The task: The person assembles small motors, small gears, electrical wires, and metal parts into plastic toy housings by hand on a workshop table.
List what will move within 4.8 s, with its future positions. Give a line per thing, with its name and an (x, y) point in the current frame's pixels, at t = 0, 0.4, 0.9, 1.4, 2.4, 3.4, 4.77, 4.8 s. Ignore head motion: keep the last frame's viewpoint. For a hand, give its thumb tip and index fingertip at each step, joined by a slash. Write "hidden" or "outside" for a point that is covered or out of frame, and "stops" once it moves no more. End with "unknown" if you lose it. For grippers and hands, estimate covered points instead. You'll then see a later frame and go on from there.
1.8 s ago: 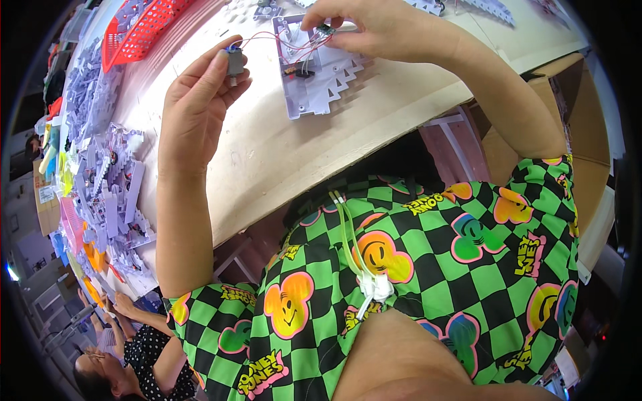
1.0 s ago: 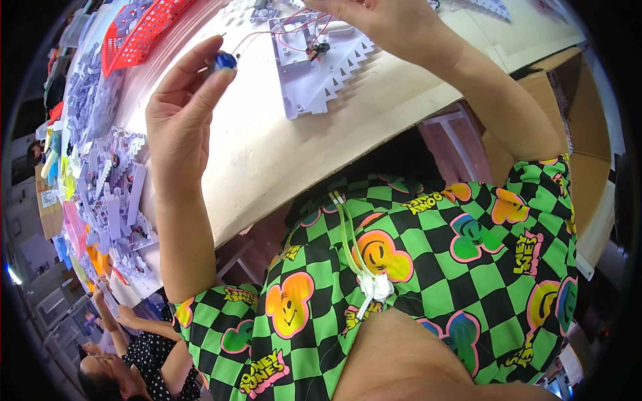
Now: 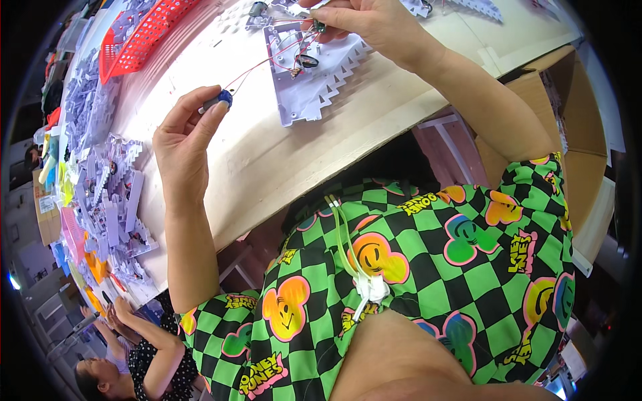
small grey motor with blue cap: (218, 100) (213, 100) (218, 108) (220, 104) (232, 105) (235, 105) (228, 101) (229, 101)
small green wired circuit board: (319, 26) (316, 27) (316, 33) (322, 31) (335, 29) (339, 34) hidden hidden
left hand: (225, 111)/(215, 87) (218, 110)/(213, 87) (222, 117)/(212, 89) (228, 116)/(217, 88) (234, 116)/(209, 77) (234, 122)/(226, 102) (188, 101)/(141, 74) (165, 94)/(129, 73)
right hand: (313, 14)/(302, 9) (313, 14)/(299, 10) (311, 19)/(300, 15) (316, 17)/(304, 13) (326, 14)/(314, 12) (333, 20)/(322, 16) (234, 97)/(230, 85) (237, 102)/(235, 89)

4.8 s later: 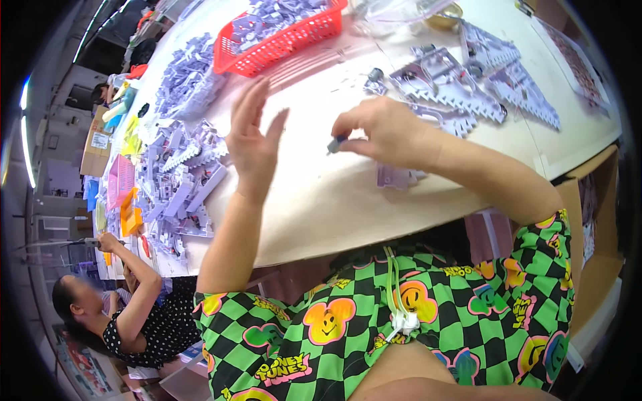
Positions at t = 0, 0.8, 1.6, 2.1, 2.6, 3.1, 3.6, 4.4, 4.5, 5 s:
small grey motor with blue cap: (336, 143) (349, 140) (353, 114) (356, 106) (358, 116) (359, 122) (360, 127) (348, 136) stops
small lavender motor bracket: hidden hidden (299, 139) (336, 131) (351, 133) (352, 134) (351, 140) (340, 149) stops
left hand: (287, 114)/(264, 81) (178, 98)/(176, 94) (290, 114)/(296, 97) (337, 151)/(323, 123) (349, 150)/(342, 120) (350, 148)/(347, 116) (348, 153)/(352, 127) (318, 93)/(317, 83) (316, 96)/(313, 89) (322, 91)/(322, 89)
right hand: (343, 147)/(342, 135) (363, 150)/(362, 137) (363, 114)/(358, 104) (363, 103)/(361, 91) (369, 113)/(367, 99) (371, 120)/(373, 110) (387, 108)/(386, 100) (411, 40)/(406, 35) (401, 41)/(397, 35) (374, 77)/(369, 69)

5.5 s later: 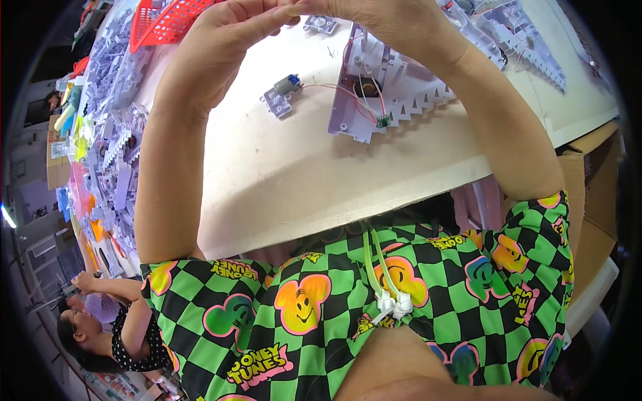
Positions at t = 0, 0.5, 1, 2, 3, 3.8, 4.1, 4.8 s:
small lavender motor bracket: (278, 102) (278, 102) (278, 102) (305, 86) (301, 84) (312, 81) (308, 77) (291, 86)
thin metal pin: hidden hidden hidden hidden (276, 62) (298, 79) (294, 76) hidden
small white gear: hidden hidden hidden hidden (281, 56) (306, 75) (300, 72) hidden
left hand: (278, 11)/(290, 10) (274, 24)/(276, 12) (247, 24)/(248, 15) (292, 109)/(294, 96) (270, 82)/(273, 62) (304, 93)/(294, 66) (300, 91)/(291, 63) (294, 102)/(285, 66)
right hand: (304, 9)/(296, 7) outside (300, 23)/(297, 26) (306, 70)/(307, 70) (294, 59)/(292, 49) (317, 73)/(314, 64) (313, 68)/(313, 60) outside

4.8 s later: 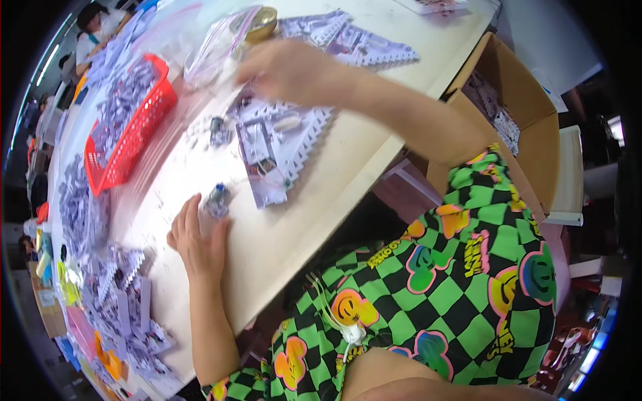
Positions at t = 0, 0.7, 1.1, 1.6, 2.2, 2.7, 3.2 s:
small grey motor with blue cap: (218, 194) (198, 214) (199, 229) stops
serrated lavender toy housing with speaker: (281, 145) (264, 167) stops
small lavender motor bracket: (215, 208) (196, 227) (201, 241) stops
serrated lavender toy housing with wires: (263, 118) (263, 118) (261, 93) (270, 100) (272, 128) (238, 145) (252, 137)
motor assembled in lavender bracket: (219, 131) (219, 131) (219, 131) (219, 131) (221, 157) (191, 191) hidden
left hand: (223, 218)/(204, 195) (205, 229)/(189, 209) (201, 231)/(186, 211) (213, 149)/(203, 131) (229, 165)/(218, 142) (199, 202)/(186, 182) (223, 97)/(215, 49)
right hand: (259, 86)/(250, 83) (306, 168)/(306, 167) (294, 95)/(289, 80) (311, 103)/(303, 86) (314, 130)/(306, 113) (278, 145)/(265, 130) (281, 27)/(280, 15)

